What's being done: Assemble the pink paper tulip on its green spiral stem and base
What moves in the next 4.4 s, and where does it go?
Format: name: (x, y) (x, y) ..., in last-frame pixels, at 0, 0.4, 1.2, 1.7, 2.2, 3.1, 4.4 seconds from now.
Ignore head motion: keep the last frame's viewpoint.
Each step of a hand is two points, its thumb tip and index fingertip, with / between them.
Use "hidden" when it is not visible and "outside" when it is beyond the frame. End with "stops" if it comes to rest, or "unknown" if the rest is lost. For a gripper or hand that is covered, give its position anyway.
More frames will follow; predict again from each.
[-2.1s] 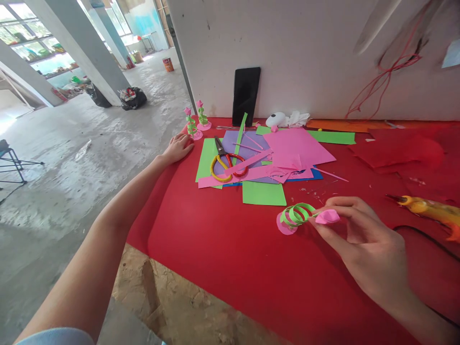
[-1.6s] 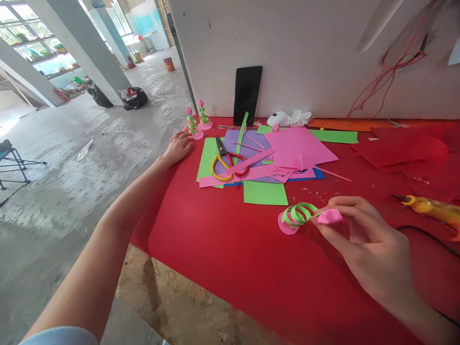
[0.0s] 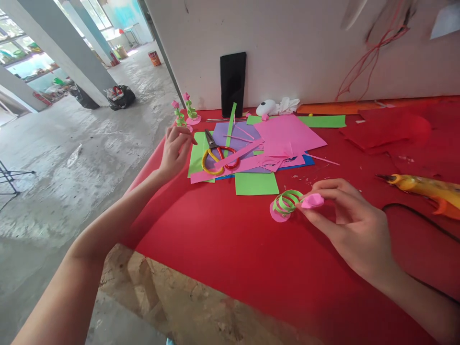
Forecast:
left hand: (190, 137)/(194, 145) (278, 194)/(299, 170) (315, 194)/(339, 182) (318, 193)/(339, 184) (320, 198)/(353, 194) (304, 191)/(306, 192) (304, 195)/(305, 195)
right hand: (305, 203)/(308, 202) (303, 204)/(307, 205) (302, 204)/(303, 196) (300, 203)/(302, 195) (301, 202)/(304, 198) (300, 202)/(303, 199) (298, 208)/(304, 202)

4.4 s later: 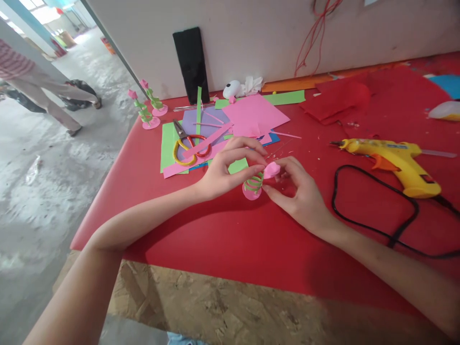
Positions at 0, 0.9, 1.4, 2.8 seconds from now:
left hand: (263, 169)/(266, 169) (265, 171)/(265, 171) (263, 189)/(275, 167) (265, 185)/(265, 175)
right hand: (263, 183)/(268, 176) (257, 187)/(258, 186) stops

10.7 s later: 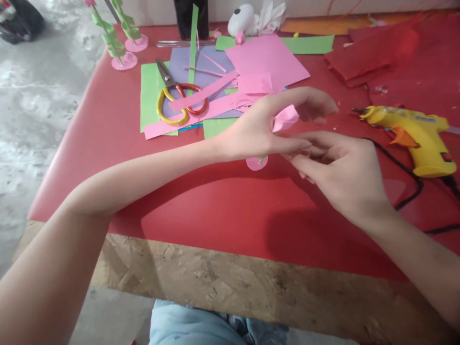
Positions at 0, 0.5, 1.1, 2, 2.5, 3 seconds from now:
left hand: (312, 139)/(325, 118) (314, 147)/(338, 106) (316, 161)/(341, 103) (325, 157)/(348, 89) (293, 161)/(317, 88) (235, 135)/(239, 135)
right hand: (283, 155)/(280, 149) (273, 151)/(271, 142) (271, 153)/(270, 144) (271, 144)/(278, 131) (274, 144)/(276, 140) (272, 142)/(277, 143)

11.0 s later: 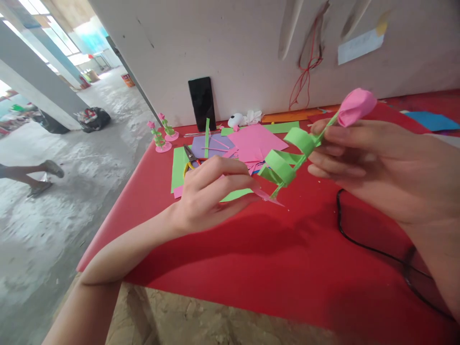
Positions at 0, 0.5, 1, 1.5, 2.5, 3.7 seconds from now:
pink paper tulip with green spiral stem and round base: (305, 144) (309, 155) (310, 161) (310, 161) (274, 220) (274, 216)
left hand: (257, 191)/(257, 189) (256, 195)/(257, 201) (257, 195)/(251, 205) (251, 186)/(238, 190) (251, 201)/(245, 209) (252, 203)/(247, 210)
right hand: (308, 133)/(342, 153) (323, 142)/(325, 153) (330, 152)/(328, 155) (327, 158)/(321, 157) (284, 220)/(284, 227) (283, 216)/(280, 222)

